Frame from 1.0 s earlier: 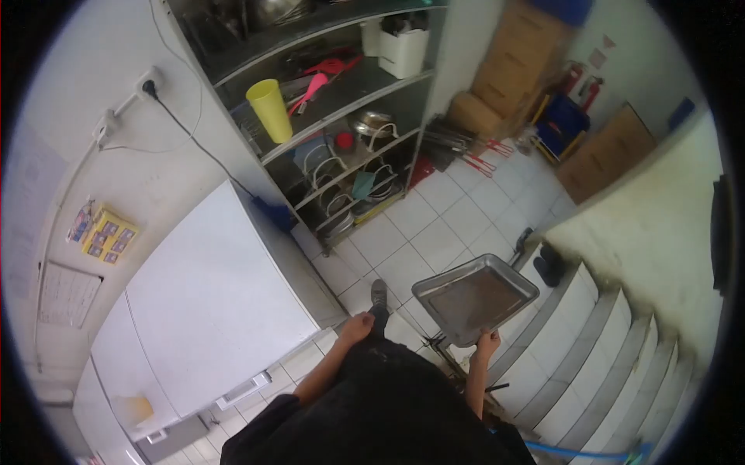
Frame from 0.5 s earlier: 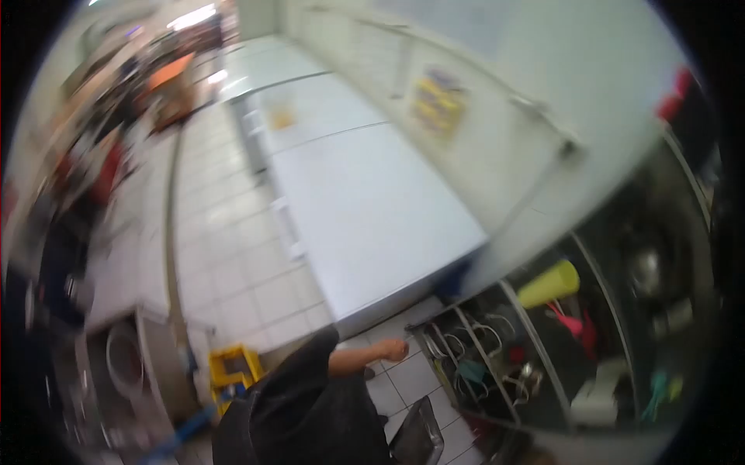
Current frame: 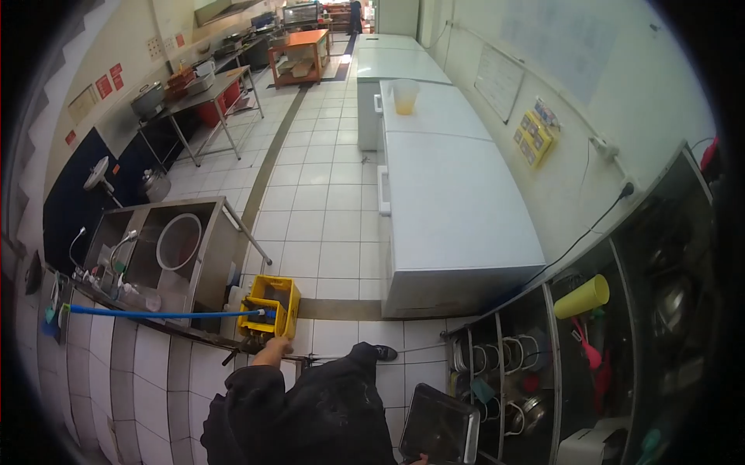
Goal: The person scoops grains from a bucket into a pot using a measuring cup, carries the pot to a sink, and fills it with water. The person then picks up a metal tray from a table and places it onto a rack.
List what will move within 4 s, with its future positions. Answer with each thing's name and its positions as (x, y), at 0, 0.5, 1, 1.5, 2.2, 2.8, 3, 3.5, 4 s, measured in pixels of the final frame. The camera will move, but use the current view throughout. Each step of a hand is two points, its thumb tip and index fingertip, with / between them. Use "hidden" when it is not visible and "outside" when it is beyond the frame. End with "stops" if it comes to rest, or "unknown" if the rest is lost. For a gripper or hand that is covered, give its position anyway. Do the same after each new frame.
rectangular metal tray: (440, 427) (437, 435) (405, 459) (402, 437) (429, 408) (429, 404) (427, 406) (465, 398) (470, 394)
round metal pots, nested: hidden hidden hidden (472, 420) (470, 417) (462, 417) (459, 414) (484, 407) (478, 409)
left hand: (292, 349)/(290, 347) (391, 347)/(389, 347) (426, 392)/(424, 389) (456, 407)/(452, 405) (474, 408)/(470, 409) (460, 414)/(456, 413) (456, 411)/(452, 412) (478, 405)/(477, 403) (467, 357)/(462, 361)
right hand: (432, 423)/(432, 422) (425, 460)/(427, 457) outside/(386, 464) (395, 443)/(393, 441) (422, 413)/(424, 413) (425, 410)/(421, 414) (424, 414)/(419, 419) (457, 414)/(460, 414) (410, 405)/(410, 404)

